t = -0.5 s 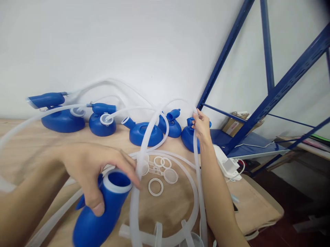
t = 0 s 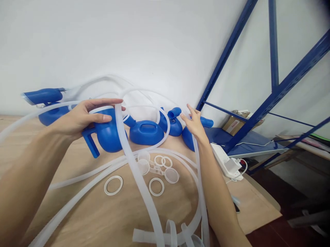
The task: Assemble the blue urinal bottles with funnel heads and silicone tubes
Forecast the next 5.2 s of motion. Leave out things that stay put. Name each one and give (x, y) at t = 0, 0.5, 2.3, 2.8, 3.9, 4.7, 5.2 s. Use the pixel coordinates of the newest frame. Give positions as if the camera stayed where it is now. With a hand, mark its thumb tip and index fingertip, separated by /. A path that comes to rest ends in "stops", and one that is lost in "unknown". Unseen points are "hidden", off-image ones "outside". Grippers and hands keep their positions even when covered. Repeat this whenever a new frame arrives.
blue funnel head with handle: (107, 130) (86, 127) hidden (143, 128) (146, 134) (131, 124) (135, 132)
translucent corrugated tube: (150, 92) (127, 103) (200, 105) (224, 68) (222, 53) outside (322, 91)
left hand: (117, 115)/(120, 100) (95, 110)/(100, 102) unknown
right hand: (181, 113)/(186, 105) (144, 216)/(139, 193) (194, 103)/(189, 100) (204, 99)/(197, 122) (201, 93)/(194, 122) (168, 114)/(172, 114) (168, 116)/(174, 124)

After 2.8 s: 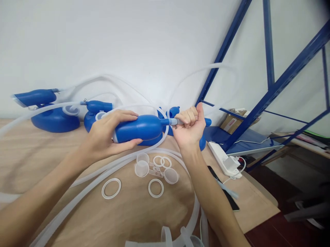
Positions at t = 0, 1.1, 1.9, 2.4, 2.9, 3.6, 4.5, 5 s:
blue funnel head with handle: (140, 129) (144, 135) (127, 126) (132, 134) (126, 131) (119, 127) (122, 127) (115, 122)
translucent corrugated tube: (222, 66) (220, 50) outside (326, 87) (313, 63) (307, 48) (318, 32) (301, 40)
left hand: (141, 140)/(138, 122) (149, 136)/(140, 126) (128, 127)/(124, 114) (135, 146)/(132, 129) (129, 139)/(125, 120) (118, 128)/(113, 113) (117, 131)/(115, 114) (112, 122)/(110, 110)
right hand: (202, 98)/(196, 121) (199, 92)/(193, 122) (167, 114)/(170, 114) (167, 117)/(173, 125) (175, 116)/(176, 117) (168, 121)/(170, 111) (171, 115)/(169, 114) (177, 123)/(170, 102)

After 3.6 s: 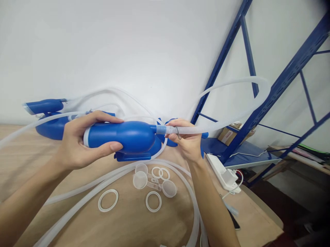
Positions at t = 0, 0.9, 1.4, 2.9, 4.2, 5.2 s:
blue funnel head with handle: (124, 137) (126, 137) (120, 132) (127, 134) (174, 118) (133, 136)
translucent corrugated tube: (264, 86) (267, 78) (259, 81) (257, 84) (251, 99) (250, 85)
translucent cap with strap: (140, 180) (140, 180) (140, 180) (140, 180) hidden (103, 139)
left hand: (123, 138)/(119, 124) (121, 140)/(120, 125) (117, 132)/(116, 121) (125, 139)/(121, 124) unknown
right hand: (167, 132)/(169, 124) (170, 128)/(167, 126) (175, 135)/(169, 116) (158, 130)/(155, 123) (181, 114)/(182, 109) (140, 143)/(150, 122)

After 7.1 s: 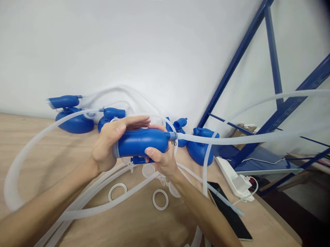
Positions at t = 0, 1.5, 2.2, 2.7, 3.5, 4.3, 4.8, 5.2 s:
blue funnel head with handle: (143, 143) (169, 121) (167, 123) (170, 123) (166, 124) (154, 123) (145, 122) (143, 125)
translucent corrugated tube: (294, 134) outside outside outside outside (327, 115) (313, 96) (296, 89)
translucent cap with strap: (115, 147) (153, 111) (150, 114) (153, 114) (146, 117) (132, 121) (122, 124) (119, 125)
left hand: (129, 121)/(147, 119) (149, 130)/(145, 130) (150, 135)/(154, 131) (155, 138)/(148, 133) (152, 131)/(140, 118) unknown
right hand: (145, 148)/(147, 127) (178, 119)/(179, 113) (175, 122)/(175, 115) (181, 122)/(176, 117) (175, 122)/(172, 115) (181, 114)/(173, 118) (173, 120)/(170, 121) (172, 120)/(169, 120)

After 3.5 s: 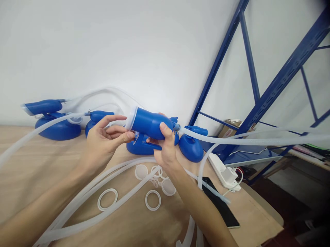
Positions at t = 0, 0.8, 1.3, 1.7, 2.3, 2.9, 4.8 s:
blue funnel head with handle: (153, 124) (139, 124) (129, 124) (128, 127) (128, 131) (174, 114) (151, 138)
translucent corrugated tube: (304, 139) (283, 108) (272, 91) (259, 85) (262, 72) (262, 97) (201, 86)
translucent cap with strap: (131, 119) (116, 124) (104, 127) (101, 129) (100, 132) (157, 112) (141, 143)
translucent cap with strap: (141, 172) (141, 172) (141, 172) (141, 172) (141, 172) (142, 171) (128, 169)
right hand: (160, 121)/(159, 115) (166, 114)/(159, 118) (158, 119)/(157, 121) (157, 119)/(156, 120) (156, 124)/(156, 124) (184, 110)/(182, 109) (152, 130)/(156, 124)

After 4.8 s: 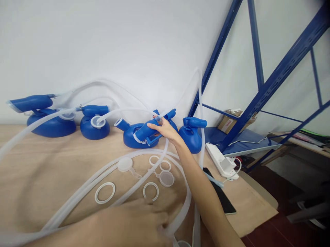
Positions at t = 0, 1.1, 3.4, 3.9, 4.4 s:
blue funnel head with handle: (147, 132) (158, 158) hidden (62, 208) (71, 219)
translucent corrugated tube: (199, 72) (168, 49) (77, 60) (117, 70) (151, 89)
translucent cap with strap: (137, 137) (152, 175) hidden (43, 239) hidden
right hand: (147, 123)/(152, 116) (153, 163)/(139, 134) (167, 119)/(161, 114) (174, 109)/(177, 117) (180, 101)/(178, 114)

